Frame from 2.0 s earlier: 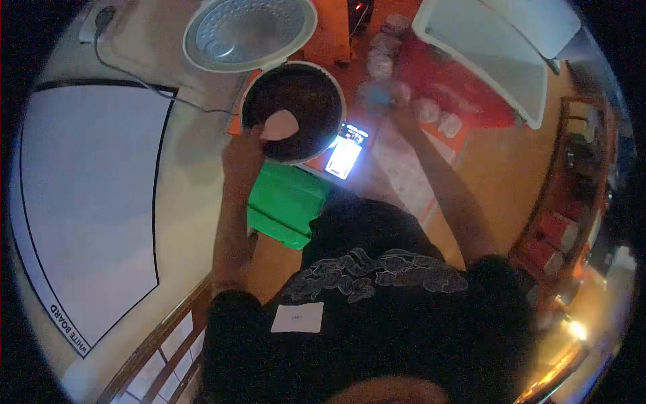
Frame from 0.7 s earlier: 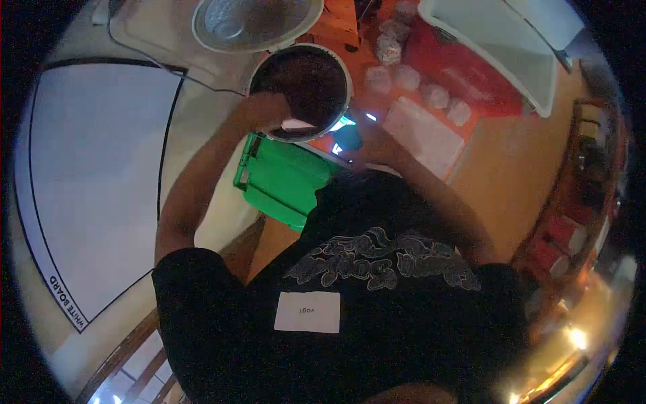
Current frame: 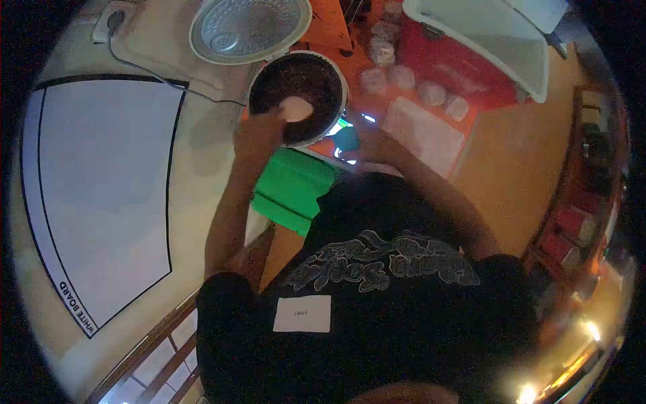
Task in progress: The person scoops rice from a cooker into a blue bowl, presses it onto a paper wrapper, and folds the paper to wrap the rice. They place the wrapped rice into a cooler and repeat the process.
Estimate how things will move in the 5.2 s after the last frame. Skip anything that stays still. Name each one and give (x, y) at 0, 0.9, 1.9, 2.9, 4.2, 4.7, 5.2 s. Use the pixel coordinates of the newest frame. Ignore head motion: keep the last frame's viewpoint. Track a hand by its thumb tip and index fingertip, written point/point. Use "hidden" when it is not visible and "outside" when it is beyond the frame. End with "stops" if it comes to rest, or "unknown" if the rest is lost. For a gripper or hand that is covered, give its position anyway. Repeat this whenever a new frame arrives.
pale pink rice paddle: (293, 110) (307, 99) (303, 107) (284, 84) (313, 99) (310, 103) (308, 105)
small blue bowl: (346, 138) (346, 138) (346, 132) (301, 90) (344, 130) (344, 133) (345, 128)
left hand: (281, 120)/(278, 115) (292, 98)/(304, 89) (297, 107)/(302, 104) (265, 108)/(270, 91) (318, 96)/(314, 95) (315, 103)/(310, 100) (312, 104)/(304, 101)
right hand: (343, 159)/(344, 108) (345, 154)/(342, 108) (343, 151)/(339, 102) (309, 67)/(293, 75) (350, 110)/(338, 119) stops

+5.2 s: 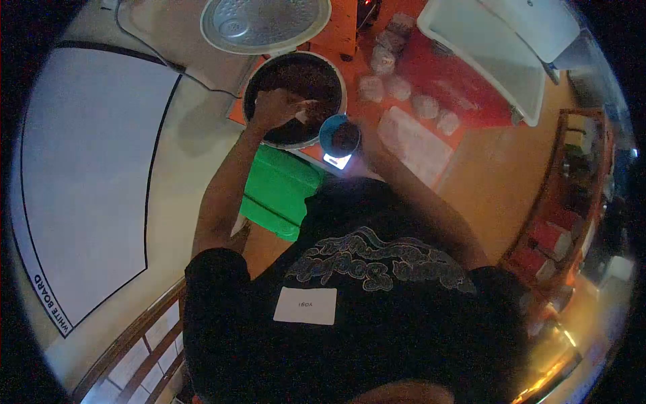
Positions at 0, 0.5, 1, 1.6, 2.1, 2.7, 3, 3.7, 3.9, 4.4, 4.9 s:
pale pink rice paddle: (304, 108) (272, 88) (288, 90) (291, 74) (310, 90) (311, 103) (306, 104) (291, 75) (296, 88) (288, 87) (282, 86)
small blue bowl: (339, 135) (333, 93) (308, 90) (349, 134) (340, 133) (341, 135) (343, 136) (306, 85) (315, 90) (312, 86) (313, 84)
left hand: (309, 108)/(300, 104) (265, 80)/(263, 82) (272, 114)/(273, 99) (284, 70)/(278, 68) (305, 88)/(298, 89) (312, 100)/(307, 98) (312, 102)/(304, 100) (277, 96)/(275, 85) (291, 114)/(294, 96) (289, 108)/(284, 89) (272, 94)/(282, 97)
right hand: (346, 117)/(332, 125) (344, 83)/(336, 79) (319, 70)/(303, 74) (368, 114)/(340, 119) (349, 113)/(328, 124) (353, 116)/(331, 126) (352, 113)/(331, 128) (316, 63)/(300, 72) (318, 66)/(306, 71) (321, 69)/(305, 70) (317, 69)/(311, 66)

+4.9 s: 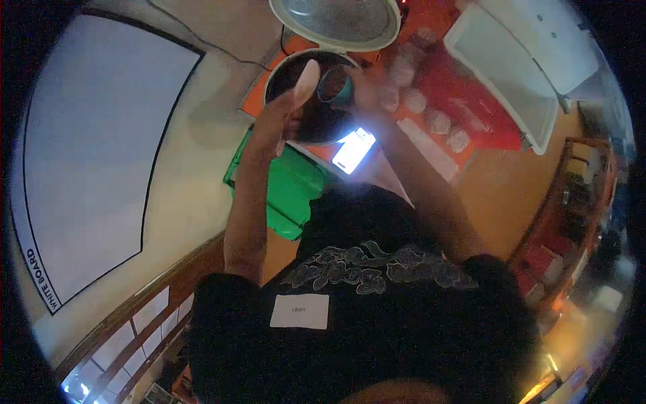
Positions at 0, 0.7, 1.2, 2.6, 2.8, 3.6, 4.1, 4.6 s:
pale pink rice paddle: (306, 85) (332, 79) (333, 98) (321, 96) (317, 97) (291, 79) (299, 85) (327, 99)
small blue bowl: (336, 87) (373, 129) (371, 129) (338, 92) (331, 98) (327, 85) (332, 81) (336, 88)
left hand: (297, 92)/(304, 95) (319, 78)/(325, 67) (323, 103)/(329, 89) (313, 110)/(316, 98) (301, 113)/(304, 106) (284, 92)/(287, 84) (289, 102)/(294, 95) (323, 118)/(323, 106)
right hand: (343, 73)/(337, 68) (393, 112)/(368, 119) (389, 109)/(367, 116) (344, 69)/(329, 69) (338, 75)/(324, 78) (336, 69)/(326, 69) (340, 72)/(329, 60) (346, 67)/(333, 69)

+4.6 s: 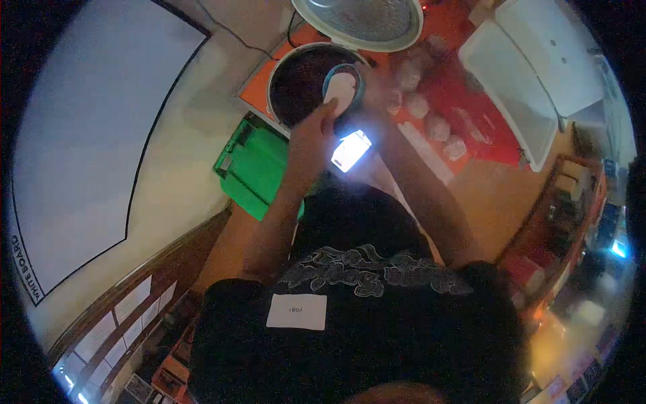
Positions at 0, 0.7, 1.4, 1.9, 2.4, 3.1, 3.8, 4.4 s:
pale pink rice paddle: (338, 96) (318, 89) (313, 75) (330, 82) (342, 84) (321, 80) (312, 81) (308, 95)
small blue bowl: (345, 85) (346, 89) (342, 78) (350, 78) (357, 78) (356, 83) (394, 106) (441, 189)
molded dark rice portion: (346, 74) (341, 87) (337, 76) (347, 76) (356, 77) (356, 82) (395, 106) (442, 187)
left hand: (332, 115)/(333, 103) (307, 102)/(314, 99) (304, 92)/(310, 85) (323, 105)/(325, 95) (333, 105)/(338, 98) (303, 96)/(309, 82) (309, 92)/(304, 82) (391, 187)/(408, 164)
right hand: (358, 65)/(345, 66) (352, 79)/(340, 76) (355, 60)/(335, 59) (366, 67)/(357, 58) (368, 62)/(361, 56) (379, 60)/(358, 56) (416, 88)/(386, 85) (443, 189)/(445, 176)

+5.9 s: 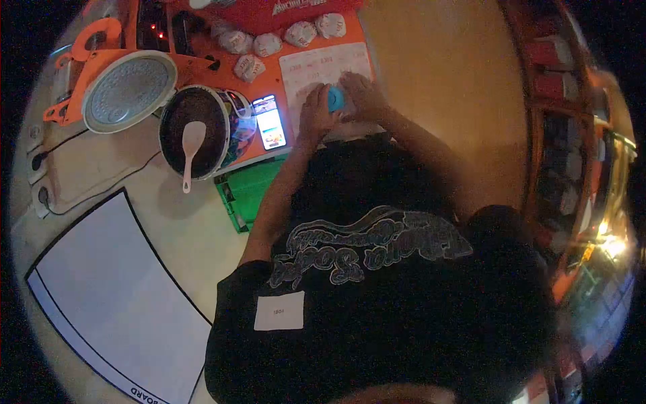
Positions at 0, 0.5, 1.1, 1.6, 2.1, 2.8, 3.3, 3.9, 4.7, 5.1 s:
small blue bowl: (335, 98) (275, 70) (248, 67) stops
printed paper wrapper: (324, 81) (324, 81) (331, 93) (330, 96) (334, 99) (328, 102) (329, 101) (333, 97) (334, 102) (326, 104)
left hand: (340, 111)/(328, 85) (290, 72)/(263, 62) (326, 117)/(316, 101) (326, 124)/(326, 124) (326, 104)/(319, 104) (298, 118)/(290, 117) (289, 109)/(274, 101) (320, 95)/(315, 93) (324, 123)/(327, 116) (293, 126)/(289, 122)
right hand: (343, 116)/(343, 80) (358, 121)/(352, 98) (360, 105)/(360, 101) (372, 122)/(365, 111) (368, 102)/(369, 96) (352, 130)/(339, 110) (353, 130)/(341, 108) (349, 133)/(339, 111) (361, 81)/(363, 77) (338, 117)/(333, 107)

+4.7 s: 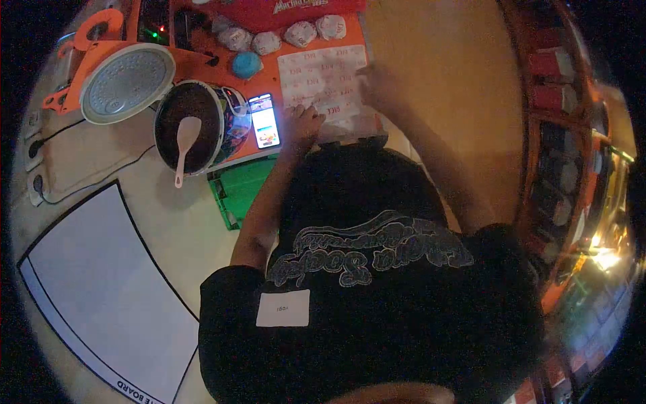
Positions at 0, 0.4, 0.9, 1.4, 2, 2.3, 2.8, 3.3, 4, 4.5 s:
printed paper wrapper: (329, 103) (321, 105) (315, 110) (326, 108) (330, 107) (328, 108) (329, 106) (330, 107) (318, 105) (322, 96)
left hand: (319, 124)/(322, 118) (287, 126)/(283, 121) (282, 113)/(276, 116) (320, 134)/(317, 122) (321, 122)/(318, 117) (315, 106)/(303, 98) (316, 122)/(314, 116) (315, 114)/(311, 110) (315, 114)/(301, 98) (302, 99)/(296, 88)
right hand: (357, 84)/(359, 79) (333, 119)/(328, 109) (339, 119)/(330, 111) (348, 119)/(348, 113) (348, 105)/(350, 102) (343, 92)/(345, 85) (348, 111)/(347, 103) (343, 105)/(346, 95) (329, 100)/(323, 92) (321, 88)/(308, 87)

